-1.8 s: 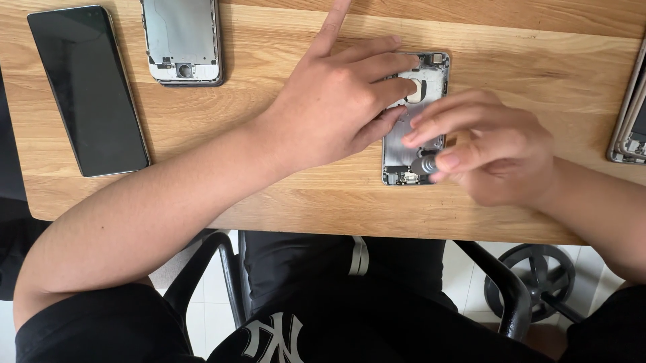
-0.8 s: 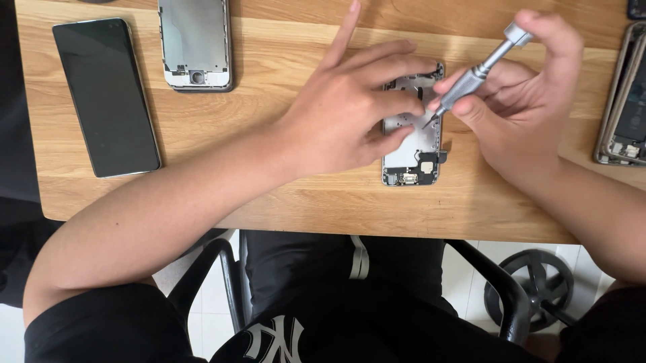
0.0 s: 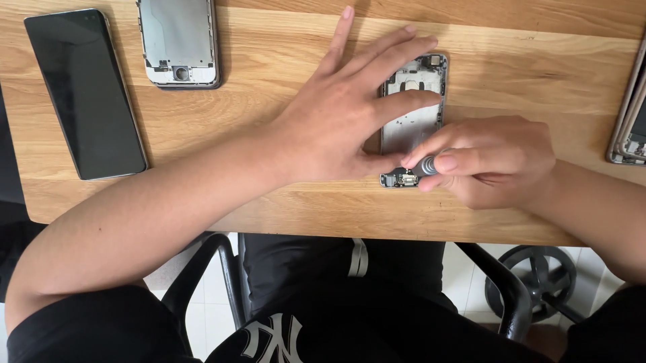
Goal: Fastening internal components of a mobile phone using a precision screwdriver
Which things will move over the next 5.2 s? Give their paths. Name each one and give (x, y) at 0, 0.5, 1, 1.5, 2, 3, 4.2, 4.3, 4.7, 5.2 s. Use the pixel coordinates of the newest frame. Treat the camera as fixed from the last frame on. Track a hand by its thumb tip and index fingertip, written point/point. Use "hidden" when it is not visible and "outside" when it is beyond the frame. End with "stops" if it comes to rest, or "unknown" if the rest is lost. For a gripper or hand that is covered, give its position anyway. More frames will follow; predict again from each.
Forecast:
silver precision screwdriver: (428, 165) (428, 173) (437, 178) (429, 169) (430, 161) (479, 86) (410, 174) (409, 173) (410, 188) (418, 187)
left hand: (406, 167)/(436, 106) (404, 170)/(433, 109) (408, 170)/(437, 77) (409, 174)/(432, 75) (409, 172)/(434, 75) (421, 138)/(422, 129) (406, 109)/(422, 71) (405, 108)/(421, 73) (405, 109)/(423, 75) (410, 121)/(421, 74)
right hand: (432, 171)/(440, 160) (420, 163)/(435, 175) (427, 211)/(452, 188) (449, 174)/(442, 170) (441, 146)/(448, 159) (448, 115)/(535, 44) (417, 168)/(414, 173) (414, 170)/(412, 172) (402, 226)/(414, 198) (409, 203)/(420, 199)

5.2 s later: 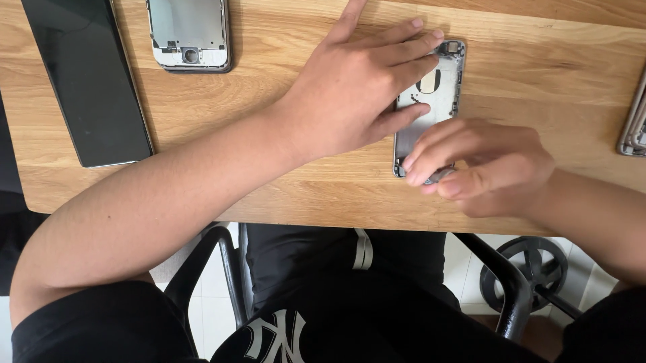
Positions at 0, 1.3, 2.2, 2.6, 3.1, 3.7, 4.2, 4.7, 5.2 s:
silver precision screwdriver: (435, 176) (436, 169) (485, 80) (501, 51) (446, 146) (430, 162) (430, 170) (441, 185) (437, 163)
left hand: (424, 110)/(437, 62) (421, 114)/(436, 64) (433, 116)/(447, 74) (441, 125)/(428, 114) (426, 110)/(416, 109) (418, 109)/(426, 87) (418, 111)/(426, 89) (419, 109)/(427, 86) (415, 116)/(430, 86)
right hand: (424, 193)/(438, 188) (437, 163)/(444, 179) (462, 99)/(537, 23) (475, 75)/outside (434, 165)/(467, 137) (431, 154)/(445, 159) (409, 181)/(445, 177) (445, 184)/(436, 199) (423, 200)/(456, 167)

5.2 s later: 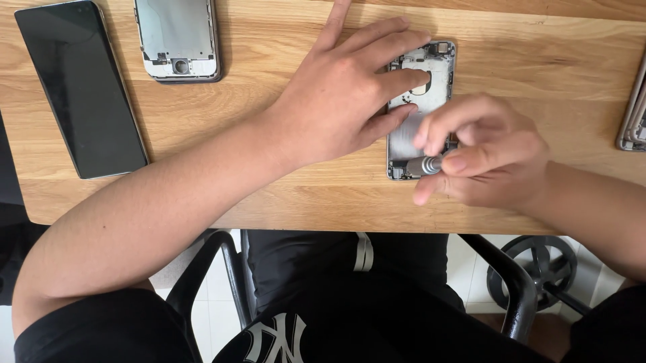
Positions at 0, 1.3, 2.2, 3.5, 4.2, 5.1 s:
silver precision screwdriver: (429, 165) (424, 175) (458, 116) (431, 168) (441, 181) (434, 175)
left hand: (407, 118)/(421, 87) (410, 115)/(424, 85) (414, 119)/(424, 88) (408, 108)/(414, 95) stops
right hand: (417, 202)/(446, 170) (407, 194)/(432, 185) (439, 136)/(499, 79) (430, 163)/(442, 169) (429, 199)/(447, 193) (428, 211)/(445, 184)

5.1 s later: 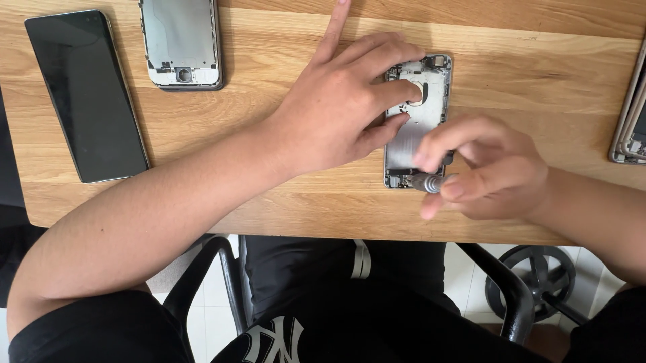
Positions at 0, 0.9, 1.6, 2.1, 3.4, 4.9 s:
silver precision screwdriver: (430, 184) (424, 180) (428, 160) (426, 159) (495, 76) (438, 186)
left hand: (402, 122)/(412, 106) (403, 122)/(412, 106) (403, 124)/(414, 106) (405, 126)/(412, 107) (427, 138)/(421, 129) (405, 127)/(418, 103)
right hand: (425, 219)/(441, 193) (440, 172)/(436, 179) (421, 182)/(442, 141) (417, 181)/(434, 141) (462, 109)/(551, 29) (423, 208)/(438, 199)

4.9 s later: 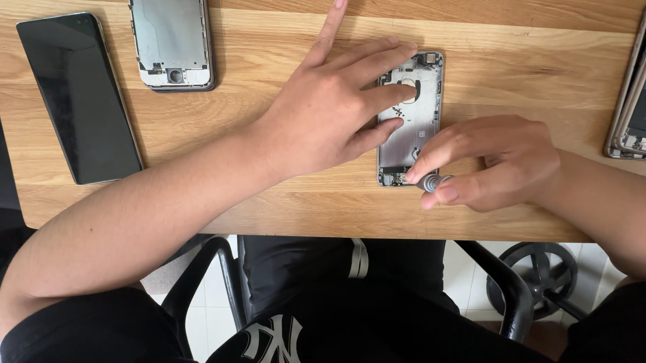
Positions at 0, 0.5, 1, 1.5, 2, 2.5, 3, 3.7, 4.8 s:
silver precision screwdriver: (430, 183) (436, 182) (436, 180) (430, 176) (430, 172) (459, 127) (487, 85) (417, 179) (419, 184)
left hand: (397, 124)/(409, 100) (395, 128)/(409, 97) (394, 128)/(408, 100) (399, 126)/(409, 100) (400, 126)/(410, 99) (407, 129)/(416, 108) (416, 136)/(420, 128) (399, 121)/(411, 96) (404, 125)/(410, 101)
right hand: (416, 205)/(429, 195) (435, 220)/(444, 200) (443, 159)/(444, 190) (422, 201)/(447, 182) (450, 203)/(443, 171) (444, 164)/(485, 92) (450, 109)/(551, 48) (416, 185)/(420, 177) (437, 176)/(432, 185)

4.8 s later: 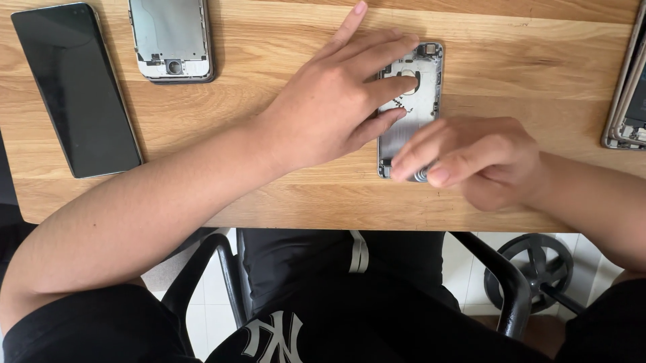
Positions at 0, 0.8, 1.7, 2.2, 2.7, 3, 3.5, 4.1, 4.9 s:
silver precision screwdriver: (422, 174) (426, 172) (416, 166) (480, 63) (464, 123) (427, 168) (427, 172) (435, 183) (436, 175)
left hand: (405, 116)/(412, 93) (407, 114)/(408, 93) (402, 121)/(413, 89) (414, 128)/(421, 111) (410, 118)/(407, 116) (403, 113)/(410, 90) (394, 118)/(406, 91) stops
right hand: (439, 166)/(435, 175) (439, 164)/(442, 173) (406, 181)/(425, 167) (457, 94)/(531, 12) (450, 143)/(497, 91) (435, 170)/(436, 174) (427, 176)/(437, 178) (437, 221)/(432, 211) (440, 181)/(447, 185)

